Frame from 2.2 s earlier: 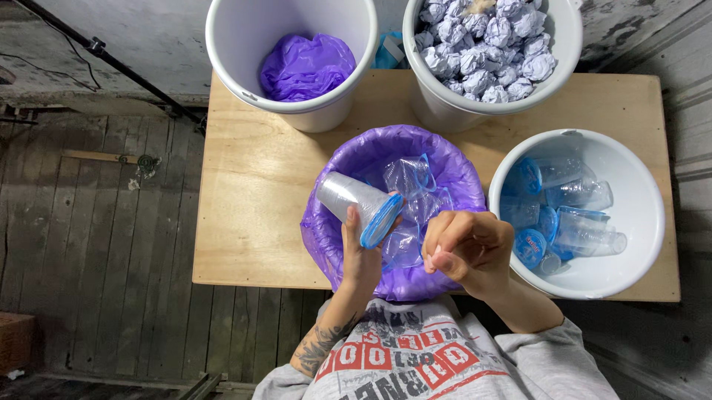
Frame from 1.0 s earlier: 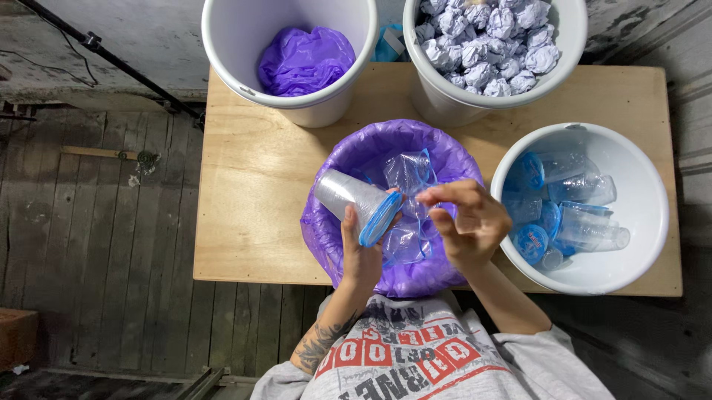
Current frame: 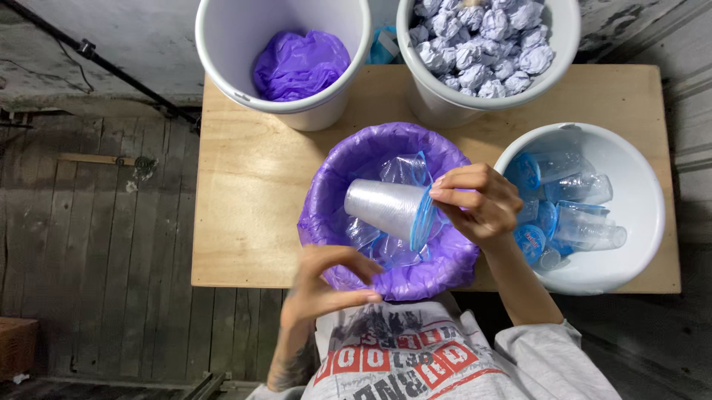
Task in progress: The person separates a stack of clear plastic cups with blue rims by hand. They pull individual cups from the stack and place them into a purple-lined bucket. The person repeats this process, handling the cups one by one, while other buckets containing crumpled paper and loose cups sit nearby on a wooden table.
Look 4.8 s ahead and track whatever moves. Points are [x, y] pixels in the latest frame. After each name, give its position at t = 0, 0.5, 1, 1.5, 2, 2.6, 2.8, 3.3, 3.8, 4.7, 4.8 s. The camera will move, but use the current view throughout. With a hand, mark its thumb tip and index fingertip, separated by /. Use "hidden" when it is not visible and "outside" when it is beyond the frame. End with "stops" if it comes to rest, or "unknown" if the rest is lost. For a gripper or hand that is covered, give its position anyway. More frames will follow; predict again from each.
stack of clear blue-rimmed cups: [390, 209] [399, 245] [408, 255] [397, 235] [398, 240] [396, 241] [394, 238] [387, 234] [387, 231] [377, 233] [375, 225]
left hand: [379, 298]/[379, 254] [415, 271]/[415, 208] [430, 271]/[416, 216] [429, 266]/[401, 199] [430, 274]/[404, 203] [425, 277]/[404, 208] [424, 275]/[405, 207] [413, 267]/[392, 205] [411, 263]/[393, 201] [391, 261]/[384, 207] [391, 254]/[383, 203]
right hand: [426, 193]/[437, 193] [424, 224]/[434, 224] [457, 248]/[465, 233] [436, 232]/[437, 225] [421, 226]/[435, 217] [423, 219]/[440, 216] [420, 219]/[439, 216] [394, 221]/[402, 213] [396, 217]/[401, 212] [395, 230]/[392, 224] [392, 226]/[387, 218]

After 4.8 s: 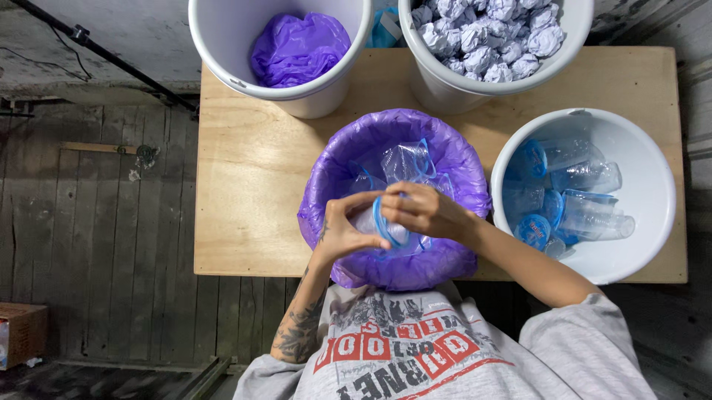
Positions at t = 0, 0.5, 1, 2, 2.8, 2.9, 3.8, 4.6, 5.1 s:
stack of clear blue-rimmed cups: [375, 220] [366, 216] [354, 228] [339, 225] [322, 219] [323, 219] [357, 210] [387, 202] [394, 206]
clear blue-rimmed plastic cup: hidden hidden [414, 204] [385, 181] [378, 158] [377, 154] [388, 155] stops
left hand: [391, 250]/[383, 197] [386, 238]/[373, 190] [368, 257]/[365, 200] [353, 249]/[345, 197] [329, 241]/[321, 191] [327, 243]/[325, 193] [363, 225]/[355, 176] [392, 218]/[375, 171] [400, 223]/[380, 175]
right hand: [392, 221]/[387, 213] [378, 220]/[379, 208] [437, 185]/[435, 180] [406, 153]/[406, 123] [365, 188]/[360, 161] [364, 192]/[362, 158] [431, 201]/[428, 203] [551, 228]/[541, 232] [559, 232]/[544, 233]

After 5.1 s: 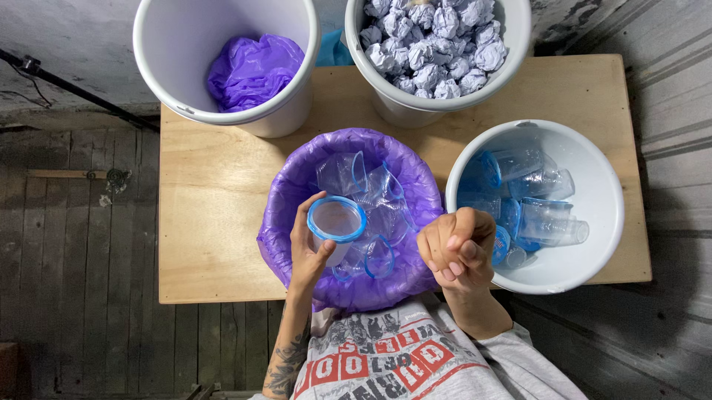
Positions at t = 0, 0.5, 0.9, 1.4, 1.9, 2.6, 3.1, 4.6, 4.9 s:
stack of clear blue-rimmed cups: [335, 226] [335, 227] [338, 229] [336, 232] [336, 236] [340, 229] [334, 229] [345, 236] [311, 229]
left hand: [337, 243]/[323, 195] [338, 246]/[324, 197] [343, 248]/[327, 198] [341, 253]/[326, 203] [341, 255]/[324, 203] [366, 242]/[335, 206] [364, 241]/[354, 211] [370, 238]/[349, 208] [338, 236]/[298, 206]
right hand: [470, 247]/[458, 248] [450, 243]/[441, 240] [442, 255]/[435, 239] [438, 251]/[423, 253] [377, 220]/[371, 213] [350, 242]/[356, 241] [364, 224]/[372, 241] [373, 222]/[370, 237] [400, 197]/[396, 209]

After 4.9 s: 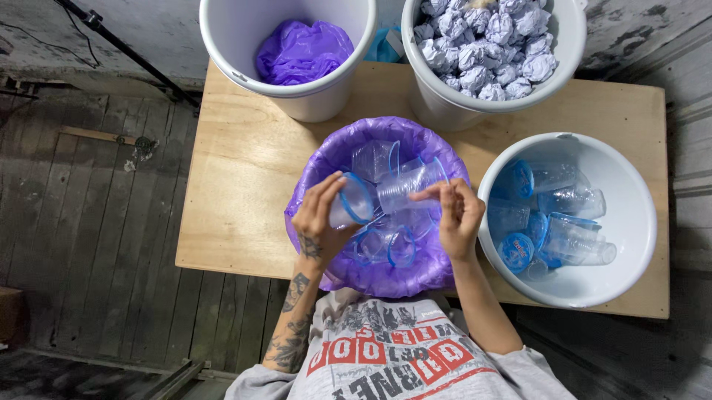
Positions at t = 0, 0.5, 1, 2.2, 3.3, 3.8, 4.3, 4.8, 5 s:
stack of clear blue-rimmed cups: [348, 202] [299, 203] [323, 217] [403, 259] [400, 261] [387, 206] [392, 215] stops
clear blue-rimmed plastic cup: [412, 186] [355, 207] hidden [350, 189] stops
left hand: [372, 215]/[341, 177] [302, 217]/[274, 170] [313, 199]/[315, 195] [388, 225]/[399, 221] [381, 232]/[425, 260] [410, 229]/[382, 176] [418, 232]/[396, 185] stops
right hand: [440, 184]/[434, 196] [365, 201]/[368, 189] [342, 190]/[339, 154] [398, 220]/[358, 241] [395, 206]/[385, 219] [429, 229]/[426, 213] [417, 220]/[410, 225] [424, 211]/[413, 224] [424, 212]/[413, 227]

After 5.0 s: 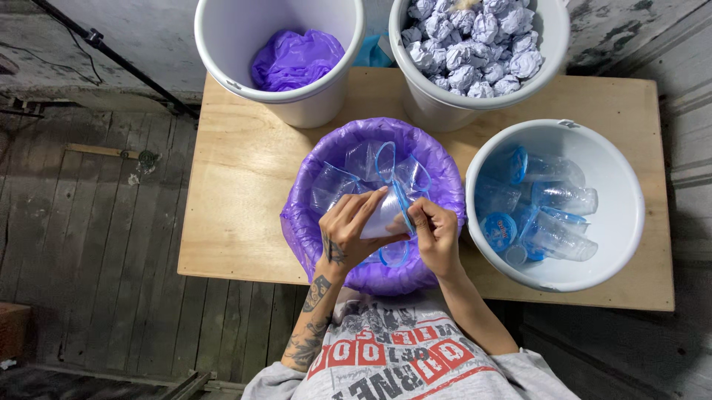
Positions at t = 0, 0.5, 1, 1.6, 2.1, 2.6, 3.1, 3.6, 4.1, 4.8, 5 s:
stack of clear blue-rimmed cups: [385, 214] [380, 215] [382, 217] [389, 222] [389, 210] [378, 220] [372, 214] [374, 212] [374, 218] [362, 220] [351, 216]
left hand: [407, 233]/[384, 186] [398, 231]/[381, 189] [400, 231]/[386, 196] [400, 234]/[387, 205] [405, 254]/[371, 175] [381, 224]/[370, 202] [381, 226]/[359, 197] [366, 226]/[357, 183] [374, 225]/[362, 204] [364, 233]/[350, 208] [353, 227]/[338, 203]
right hand: [412, 207]/[403, 223] [410, 220]/[412, 229] [409, 224]/[400, 230] [418, 213]/[408, 229] [416, 216]/[398, 218] [414, 232]/[411, 241] [414, 234]/[395, 217] [410, 225]/[389, 223] [419, 223]/[393, 227] [460, 203]/[430, 221] [445, 204]/[421, 205]

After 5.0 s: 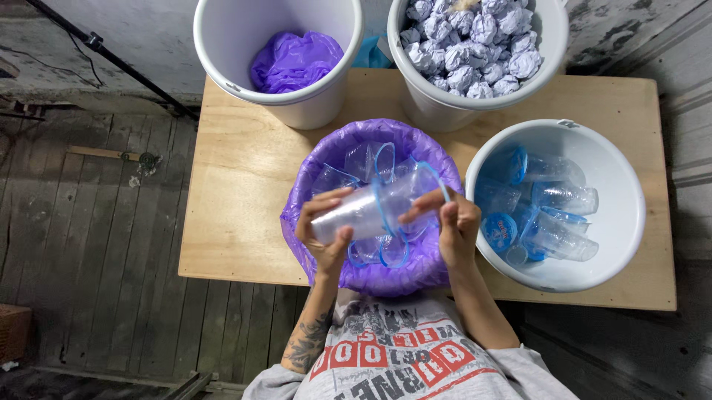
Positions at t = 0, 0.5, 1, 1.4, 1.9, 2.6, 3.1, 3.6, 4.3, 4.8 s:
stack of clear blue-rimmed cups: [350, 216] [295, 206] [299, 202] [301, 203] [306, 204] [334, 189] [342, 195] [355, 219] [351, 222] [346, 217]
clear blue-rimmed plastic cup: [413, 196] [350, 215] [341, 225] [337, 230] [340, 236] [350, 236] [350, 236] hidden hidden hidden
left hand: [353, 227]/[337, 203] [266, 221]/[270, 201] [267, 219]/[273, 197] [269, 218]/[278, 198] [274, 216]/[282, 199] [312, 189]/[316, 177] [317, 195]/[324, 186] [373, 240]/[342, 206] [367, 250]/[325, 195] [365, 251]/[358, 185]
right hand: [444, 203]/[421, 204] [367, 237]/[353, 216] [350, 248]/[346, 208] [347, 261]/[336, 233] [339, 270]/[330, 241] [384, 260]/[358, 189] [376, 238]/[368, 181] [401, 224]/[381, 212] [404, 253]/[388, 232] [377, 248]/[372, 230]

